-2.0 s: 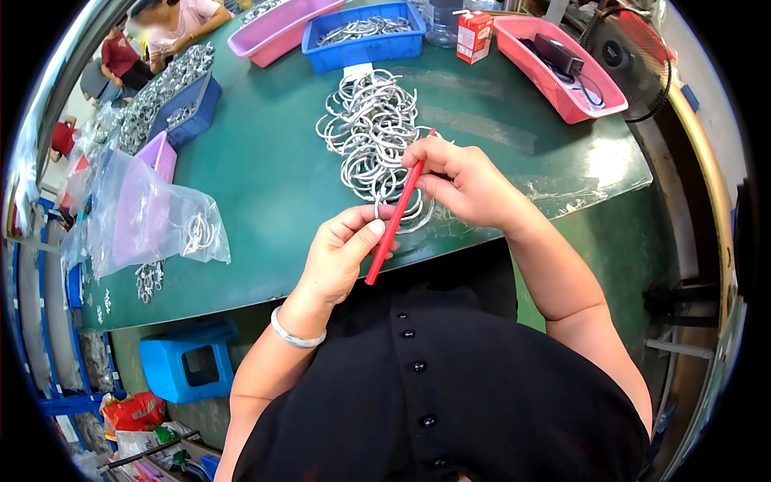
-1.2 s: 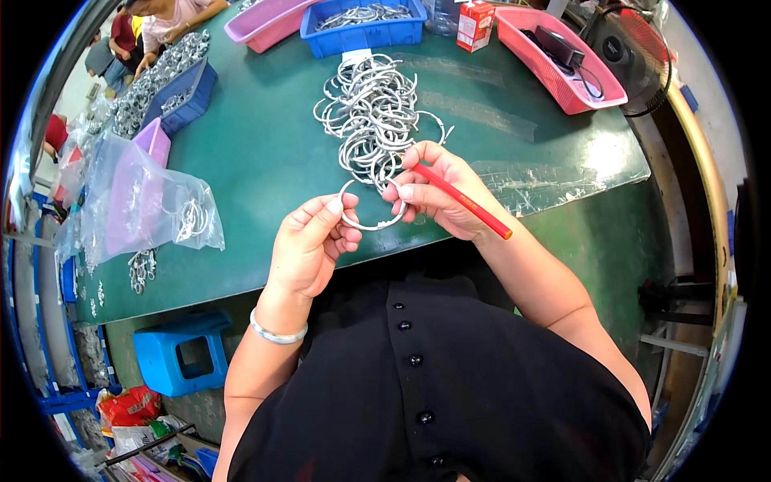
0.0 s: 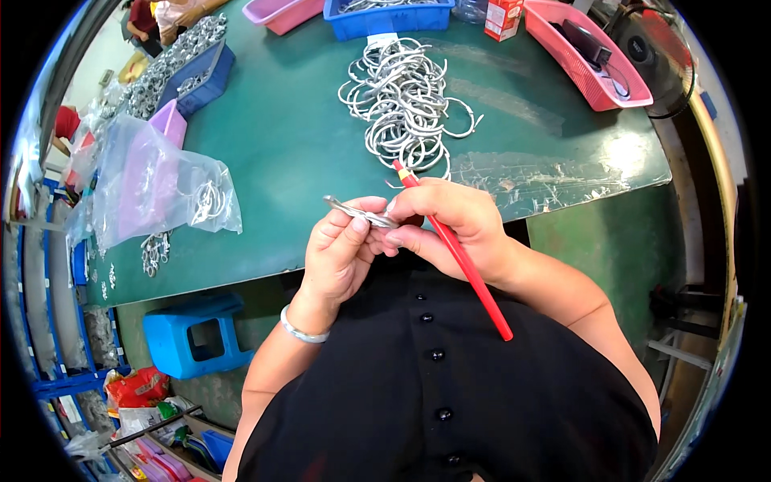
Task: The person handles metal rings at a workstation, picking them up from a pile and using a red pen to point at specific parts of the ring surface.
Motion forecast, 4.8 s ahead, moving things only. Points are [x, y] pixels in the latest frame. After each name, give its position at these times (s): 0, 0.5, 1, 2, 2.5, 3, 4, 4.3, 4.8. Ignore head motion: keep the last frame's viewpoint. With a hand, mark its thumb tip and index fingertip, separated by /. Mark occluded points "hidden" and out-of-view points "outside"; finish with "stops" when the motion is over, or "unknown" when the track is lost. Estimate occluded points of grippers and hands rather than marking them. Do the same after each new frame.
red pencil: [452, 245] [442, 246] [491, 213] [493, 183] [492, 182] [511, 176] [462, 128] [426, 110] [452, 69]
silver open metal ring: [363, 213] [358, 212] [385, 210] [372, 196] [371, 196] [328, 182] hidden hidden hidden
left hand: [360, 217]/[380, 200] [359, 220]/[384, 206] [378, 228]/[377, 220] [361, 212]/[372, 213] [361, 210]/[371, 213] [318, 205]/[330, 203] [145, 189]/[142, 177] [283, 210]/[281, 203] [318, 218]/[318, 214]
right hand: [397, 237]/[394, 212] [388, 231]/[388, 209] [441, 184]/[431, 169] [413, 214]/[420, 210] [410, 207]/[417, 202] [449, 181]/[441, 185] [455, 121]/[448, 105] [437, 112]/[431, 100] [433, 82]/[434, 79]

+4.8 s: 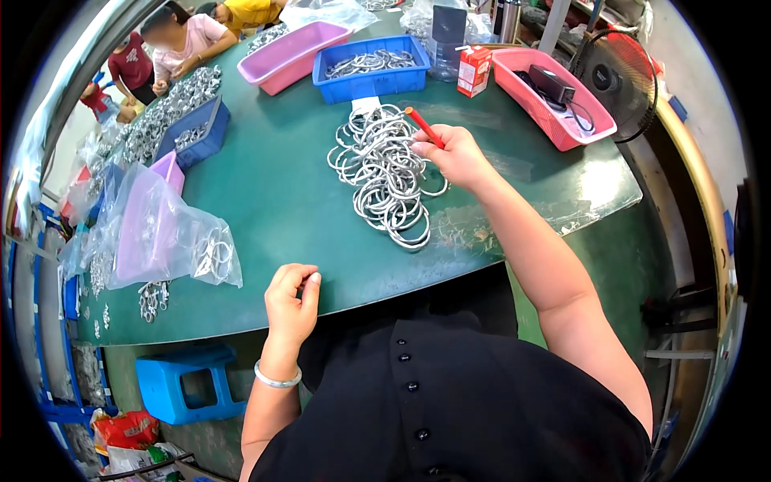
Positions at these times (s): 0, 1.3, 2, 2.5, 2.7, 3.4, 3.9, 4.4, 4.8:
red pencil: [429, 133] [379, 108] [388, 49] [357, 132] [359, 143] [387, 140] [442, 127] [445, 232] [450, 211]
silver open metal ring: hidden [370, 134] [359, 79] [398, 50] stops
silver open metal ring: hidden hidden hidden hidden hidden hidden [405, 151] [375, 229] [369, 233]
right hand: [412, 146]/[413, 143] [373, 134]/[373, 135] [365, 67]/[372, 72] [370, 146]/[369, 137] [376, 150]/[372, 141] [392, 150]/[387, 140] [418, 152]/[416, 149] [413, 226]/[406, 213] [406, 231]/[395, 214]

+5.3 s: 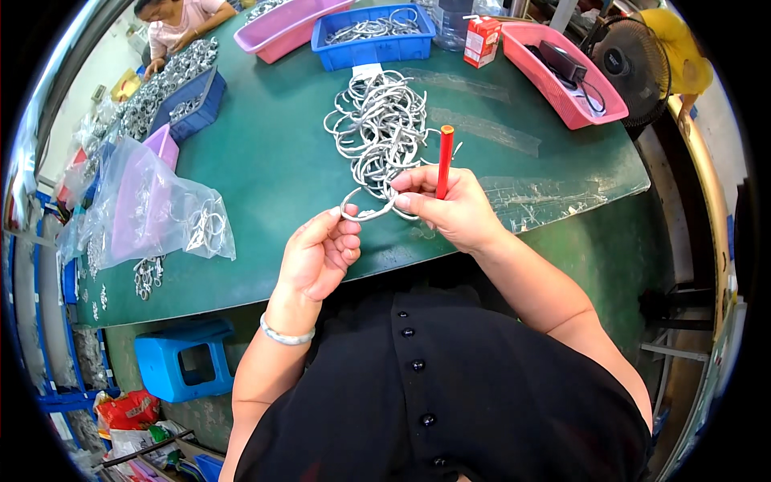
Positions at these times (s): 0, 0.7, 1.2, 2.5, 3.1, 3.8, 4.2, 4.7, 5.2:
red pencil: [443, 172] [432, 178] [447, 210] [448, 229] [444, 213] [440, 197] [430, 190] [481, 169] [463, 185]
silver open metal ring: [369, 204] [362, 208] [362, 211] [367, 225] [365, 219] [362, 212] [363, 211] [358, 213] [355, 213]
left hand: [333, 208]/[352, 209] [328, 209]/[340, 207] [336, 219]/[348, 212] [334, 237]/[334, 217] unknown
right hand: [400, 200]/[394, 185] [391, 206]/[388, 198] [400, 212]/[395, 172] [403, 227]/[403, 217] unknown

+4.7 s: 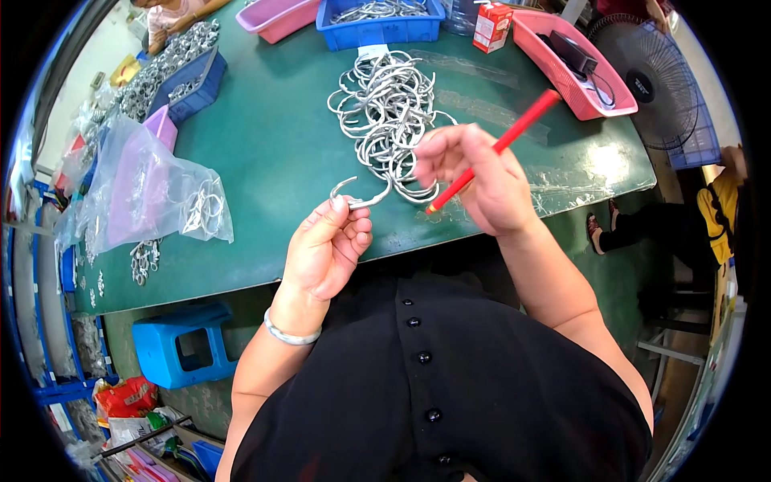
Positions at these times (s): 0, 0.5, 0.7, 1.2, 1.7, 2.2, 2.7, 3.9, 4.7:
red pencil: [493, 152] [473, 168] [478, 170] [462, 190] [456, 195] [453, 208] [449, 216] [471, 172] [463, 151]
left hand: [334, 198]/[351, 202] [331, 195]/[348, 200] [328, 196]/[344, 199] [315, 194]/[336, 197] [322, 201]/[351, 200] [328, 198]/[357, 185] [328, 199]/[348, 200] [329, 204]/[348, 207] [319, 200]/[335, 203]
right hand: [470, 131]/[425, 153] [416, 172]/[415, 174] [409, 178]/[420, 179] [409, 178]/[392, 161] [391, 194]/[385, 182] [390, 201]/[385, 189] [387, 209]/[378, 194] [395, 190]/[402, 197] [417, 141]/[411, 160]

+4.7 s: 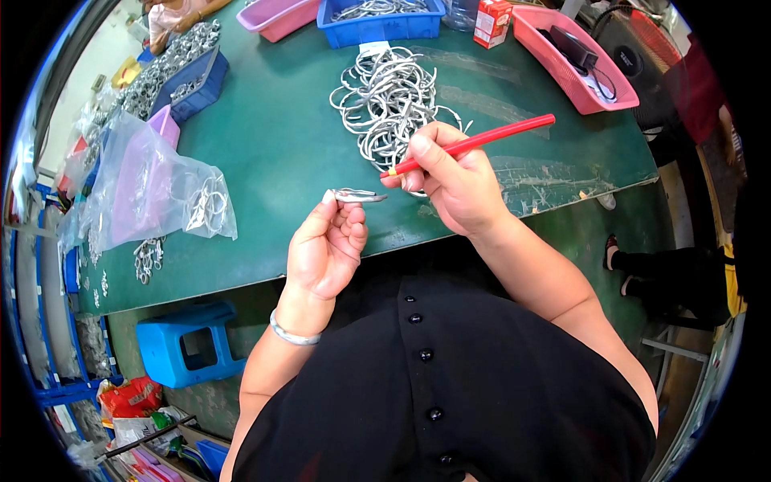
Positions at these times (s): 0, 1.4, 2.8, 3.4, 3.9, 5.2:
red pencil: [467, 145] [463, 159] [463, 166] [459, 158] [470, 152] [460, 221]
left hand: [324, 195]/[340, 198] [335, 200]/[351, 205] [335, 204]/[360, 202] [333, 204]/[357, 202] [333, 204]/[354, 202] [328, 202]/[349, 197]
right hand: [421, 135]/[416, 153] [389, 176]/[401, 186] [388, 191]/[394, 197] [390, 176]/[395, 187] [406, 147]/[400, 160] [387, 212]/[393, 206]

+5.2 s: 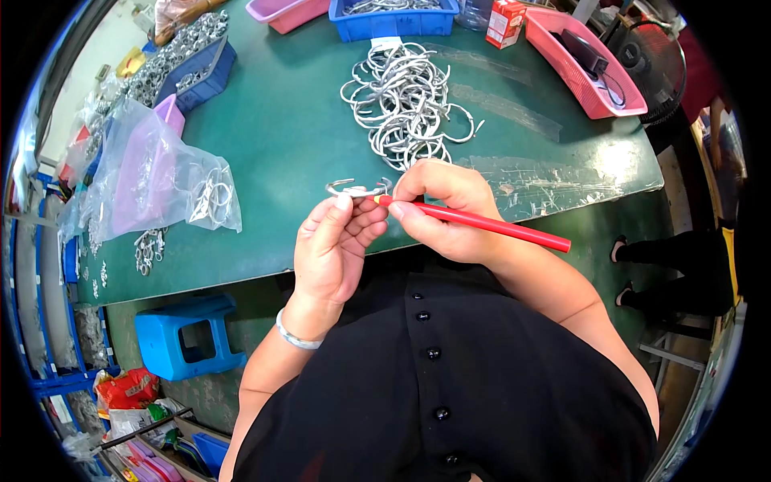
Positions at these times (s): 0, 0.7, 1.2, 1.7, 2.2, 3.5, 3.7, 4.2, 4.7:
red pencil: [473, 221] [484, 213] [471, 187] [468, 181] [459, 166] [436, 226] [432, 229] [472, 199] [487, 149]
silver open metal ring: [358, 189] [364, 190] [355, 185] [354, 188] [361, 189] [357, 214] [353, 214] [133, 193] hidden
left hand: [338, 197]/[360, 192] [327, 194]/[347, 191] [328, 199]/[350, 191] [331, 203]/[352, 194] [337, 200]/[362, 192] [349, 218]/[378, 219] [348, 218]/[375, 221] [129, 195]/[149, 187] [110, 171]/[108, 161]
right hand: [399, 209]/[406, 203] [411, 200]/[420, 197] [413, 162]/[401, 148] [399, 172]/[389, 147] [395, 165]/[389, 151] [379, 207]/[369, 180] [374, 211]/[362, 183] [416, 179]/[409, 157] [445, 115]/[441, 94]

